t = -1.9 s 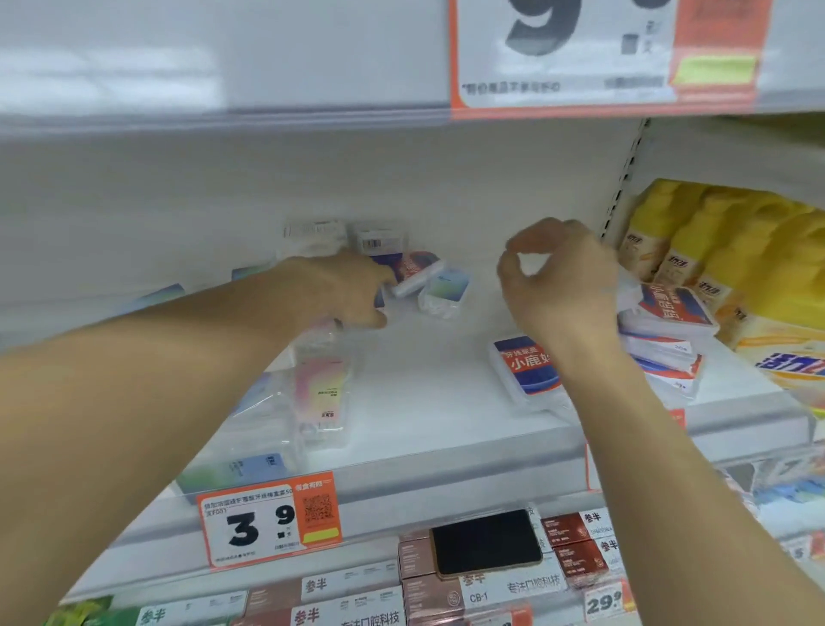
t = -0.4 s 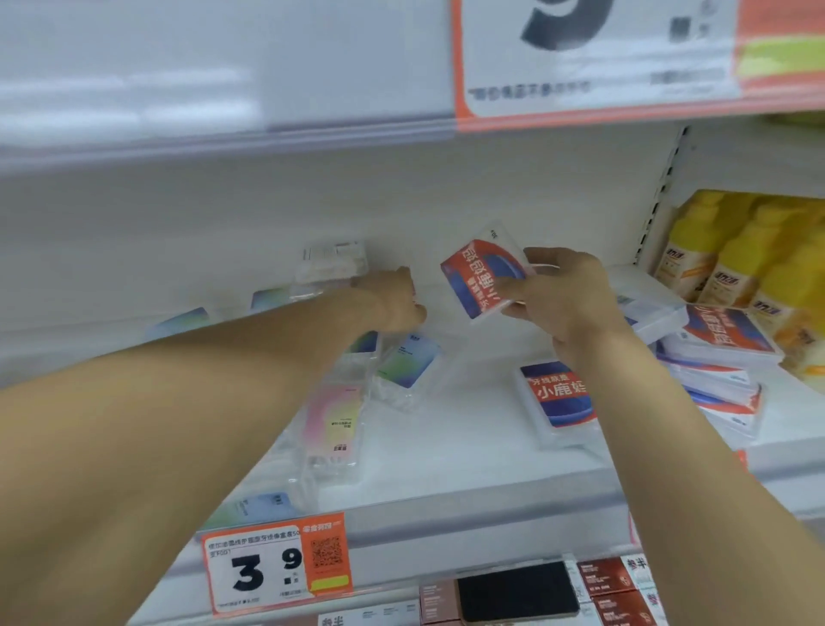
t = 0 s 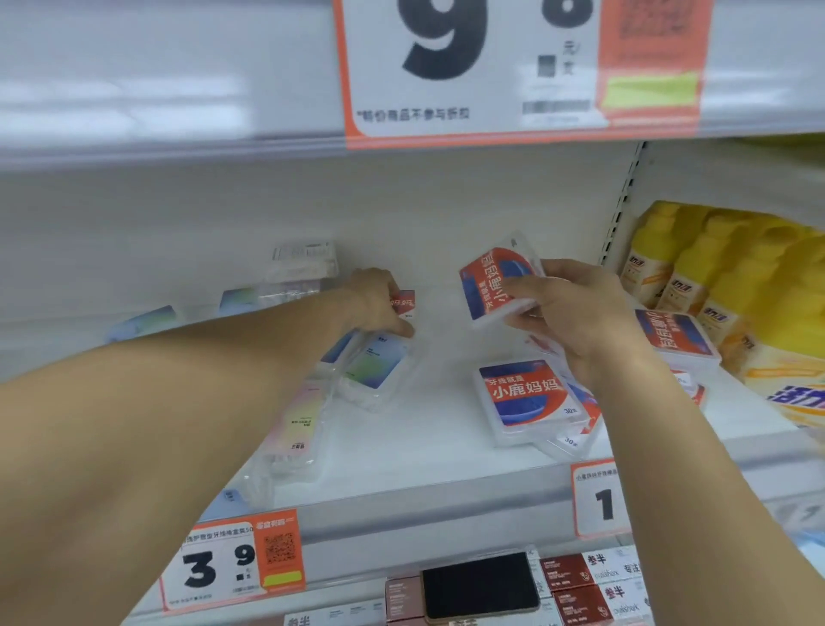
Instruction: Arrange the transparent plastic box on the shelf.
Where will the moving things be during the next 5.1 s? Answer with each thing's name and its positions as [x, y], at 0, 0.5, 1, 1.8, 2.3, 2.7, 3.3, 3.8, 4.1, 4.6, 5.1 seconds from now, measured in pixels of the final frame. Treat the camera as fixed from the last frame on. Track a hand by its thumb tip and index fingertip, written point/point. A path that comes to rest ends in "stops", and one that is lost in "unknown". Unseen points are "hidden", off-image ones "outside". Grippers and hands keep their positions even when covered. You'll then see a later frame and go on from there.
red and blue floss box: [499, 280] [614, 308] [645, 396] [645, 399] [646, 396] [646, 396] hidden hidden hidden hidden hidden
red and blue floss box: [402, 305] [480, 287] [525, 338] [533, 325] [532, 327] [532, 327] [532, 327] [532, 327] [532, 327] hidden hidden
clear box with pink-yellow label: hidden hidden [184, 381] [184, 381] [184, 381] [184, 381] [184, 381] [183, 386] [213, 364] [251, 360] [206, 381]
clear box with printed back label: hidden hidden hidden hidden hidden [83, 353] [57, 386] [29, 376] [22, 380] [67, 372] [62, 366]
clear box with blue-green label: [375, 365] [375, 365] [375, 365] [375, 365] [386, 362] [380, 342] [297, 360] [307, 363] [313, 364] [324, 367] [324, 367]
left hand: [419, 333]/[393, 299] [516, 311]/[473, 270] [564, 384]/[552, 309] [566, 387]/[537, 309] [259, 447]/[259, 357] [93, 368]/[93, 309] [66, 428]/[51, 351] [32, 494]/[18, 356] [10, 511]/[16, 362] [71, 424]/[42, 357] [82, 418]/[50, 356]
right hand: [505, 278]/[518, 266] [645, 281]/[658, 288] [633, 383]/[666, 334] [627, 331]/[651, 291] [361, 397]/[375, 316] [348, 365]/[356, 319] [219, 430]/[239, 310] [180, 423]/[198, 346] [223, 338]/[226, 323] [277, 309]/[287, 334] [238, 331]/[262, 296]

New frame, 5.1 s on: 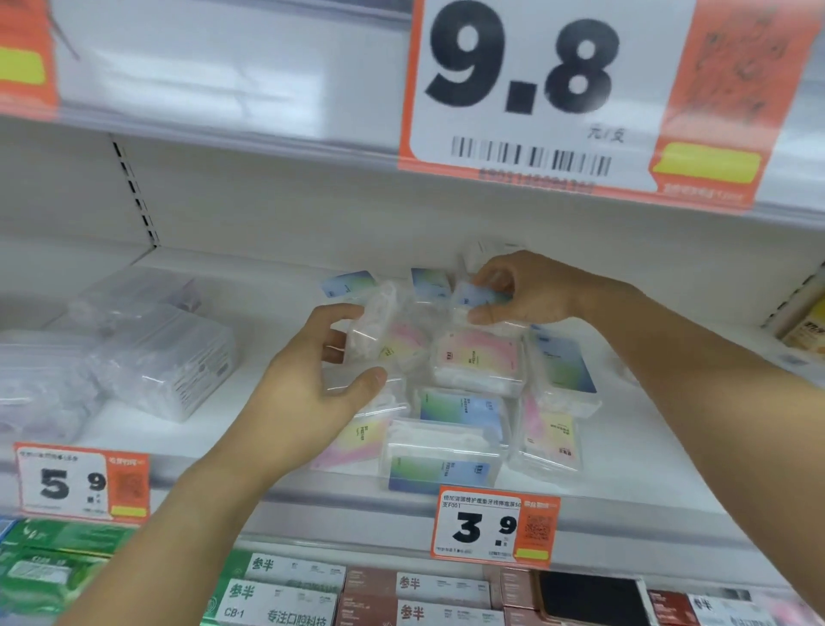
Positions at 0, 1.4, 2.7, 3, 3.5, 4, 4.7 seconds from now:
clear box with printed back label: [374, 323] [383, 324] hidden hidden [409, 312] [423, 303] [423, 303]
clear box with blue-green label: [480, 299] [514, 310] stops
wrapped pack of clear boxes: [490, 253] [487, 265] [225, 289] [207, 298] [217, 302] stops
wrapped pack of clear boxes: [165, 361] [165, 361] [155, 356] [143, 377] [151, 372] [151, 372] [139, 369]
wrapped pack of clear boxes: [39, 385] [39, 385] [39, 385] [39, 385] [39, 385] [39, 385] [87, 358]
left hand: [383, 372]/[367, 311] [397, 337]/[378, 311] [162, 364]/[144, 317] [146, 348]/[128, 314] [406, 364]/[389, 306] [387, 329]/[383, 301] outside/[16, 335]
right hand: [468, 317]/[474, 286] [464, 247]/[501, 243] [180, 279]/[220, 261] [195, 301]/[211, 290] [549, 303]/[561, 315] [585, 328]/[586, 303] [119, 415]/[152, 342]

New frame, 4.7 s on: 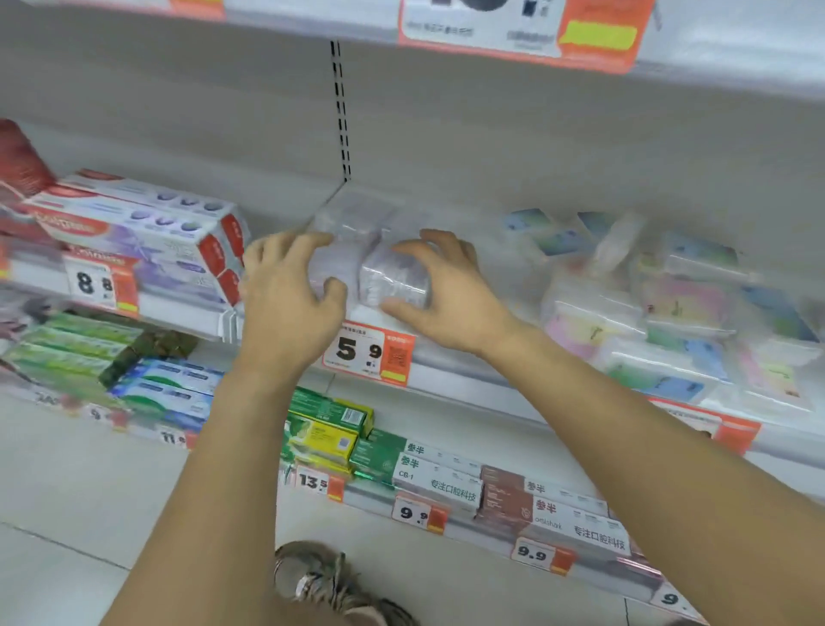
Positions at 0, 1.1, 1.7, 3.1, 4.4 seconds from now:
wrapped pack of clear boxes: [422, 229] [422, 229] [422, 229] [417, 240] [414, 256]
wrapped pack of clear boxes: [393, 275] [404, 293] [396, 298] stops
wrapped pack of clear boxes: [335, 265] [345, 275] [329, 280] [319, 280] [319, 280]
wrapped pack of clear boxes: [357, 216] [357, 216] [357, 216] [352, 229] [346, 239]
left hand: [332, 278]/[328, 239] [317, 240]/[331, 234] [342, 272]/[343, 248] [376, 223]/[364, 194] [350, 232]/[326, 224]
right hand: [386, 306]/[398, 255] [411, 281]/[395, 261] [397, 272]/[406, 222] [427, 241]/[430, 217] [418, 255]/[445, 272]

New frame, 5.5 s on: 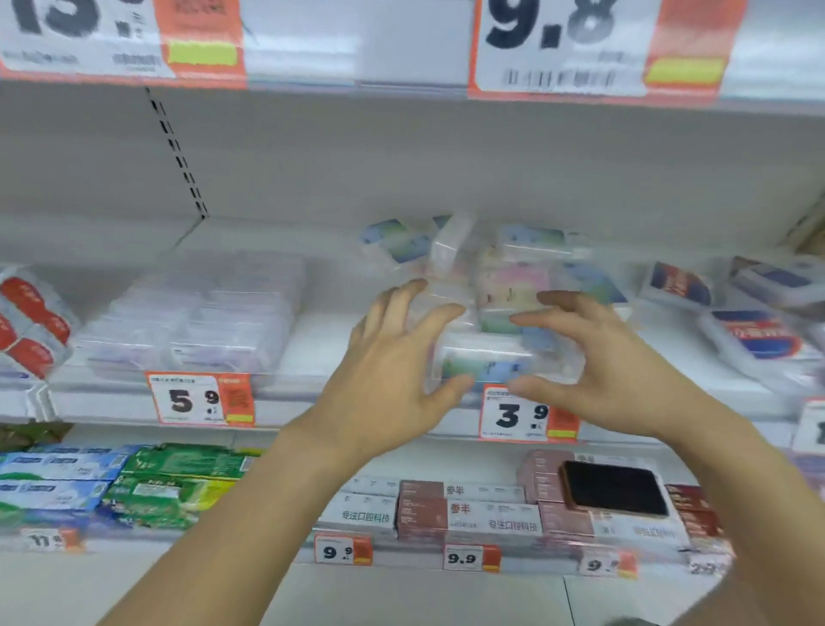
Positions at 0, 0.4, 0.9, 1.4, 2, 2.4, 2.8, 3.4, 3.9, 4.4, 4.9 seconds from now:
clear box with blue-green label: [487, 359] [476, 333] [474, 324] [493, 317] [433, 336] [442, 343] [450, 348] stops
clear box with blue-green label: [516, 297] [516, 297] [516, 297] [516, 297] [512, 288] [519, 339] [529, 345] [524, 354] stops
clear box with pink-yellow label: hidden hidden [592, 316] [576, 299] [584, 293] [590, 289] [597, 285] [586, 316] [590, 315] [656, 273] [674, 328]
clear box with pink-yellow label: hidden hidden hidden hidden hidden hidden hidden [427, 306] [445, 234] [553, 210] [598, 294]
left hand: [468, 376]/[462, 310] [473, 329]/[463, 284] [465, 347]/[479, 295] [490, 331]/[506, 284] [462, 346]/[450, 296] [483, 350]/[466, 306] [501, 357]/[488, 316] [411, 313]/[420, 274] [434, 251]/[415, 231] [560, 216]/[537, 195] [615, 301]/[604, 260]
right hand: [511, 386]/[507, 326] [510, 336]/[513, 304] [554, 353]/[560, 280] [539, 294]/[550, 285] [499, 295]/[545, 286] [513, 354]/[507, 320] [529, 368]/[509, 338] [568, 308]/[589, 285] [571, 321]/[604, 274] [657, 253]/[643, 231] [674, 330]/[659, 281]

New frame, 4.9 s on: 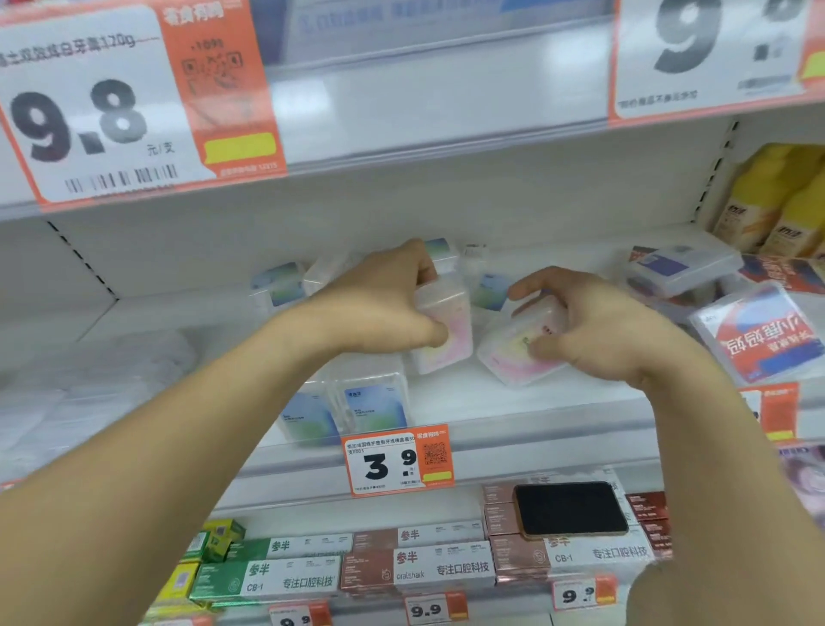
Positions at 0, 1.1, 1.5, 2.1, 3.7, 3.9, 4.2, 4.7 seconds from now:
clear box with pink-yellow label: [523, 346] [514, 375] stops
clear box with pink-yellow label: [441, 324] [445, 383] stops
clear box with blue-green label: [489, 290] [489, 290] [489, 290] [489, 290] [503, 257] [460, 276] [411, 310] [372, 348]
clear box with blue-green label: [423, 254] [423, 254] [423, 254] [423, 254] hidden [331, 283] [305, 330] [313, 353]
left hand: [445, 332]/[434, 290] [435, 411]/[419, 380] [440, 410]/[419, 381] [461, 382]/[433, 369] unknown
right hand: [529, 346]/[506, 299] [483, 388]/[473, 359] [480, 387]/[469, 362] [497, 339]/[478, 320] [506, 259]/[516, 220] [460, 277]/[459, 238] [404, 301]/[402, 267] [370, 347]/[370, 337]

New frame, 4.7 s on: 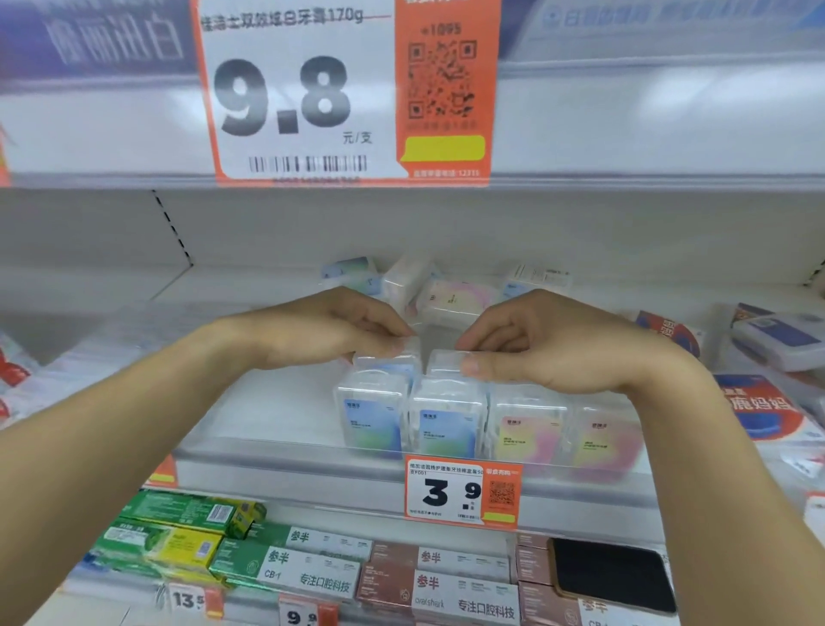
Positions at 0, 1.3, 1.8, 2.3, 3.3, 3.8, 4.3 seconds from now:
clear box with pink-yellow label: [458, 301] [458, 301] [466, 324] [545, 302] [632, 362] [617, 367] [597, 372]
clear box with pink-yellow label: [363, 344] [363, 344] [362, 322] [384, 271] [551, 354] [532, 360] [522, 369]
left hand: [405, 347]/[420, 346] [379, 274]/[374, 286] [368, 320]/[355, 303] [384, 268]/[377, 243] [566, 346]/[571, 332] [559, 327]/[505, 336] [569, 351]/[533, 364]
right hand: [459, 367]/[455, 356] [472, 289]/[470, 300] [460, 318]/[461, 284] [552, 274]/[558, 275] [622, 345]/[611, 324] [616, 341]/[602, 351] [600, 353]/[591, 354]

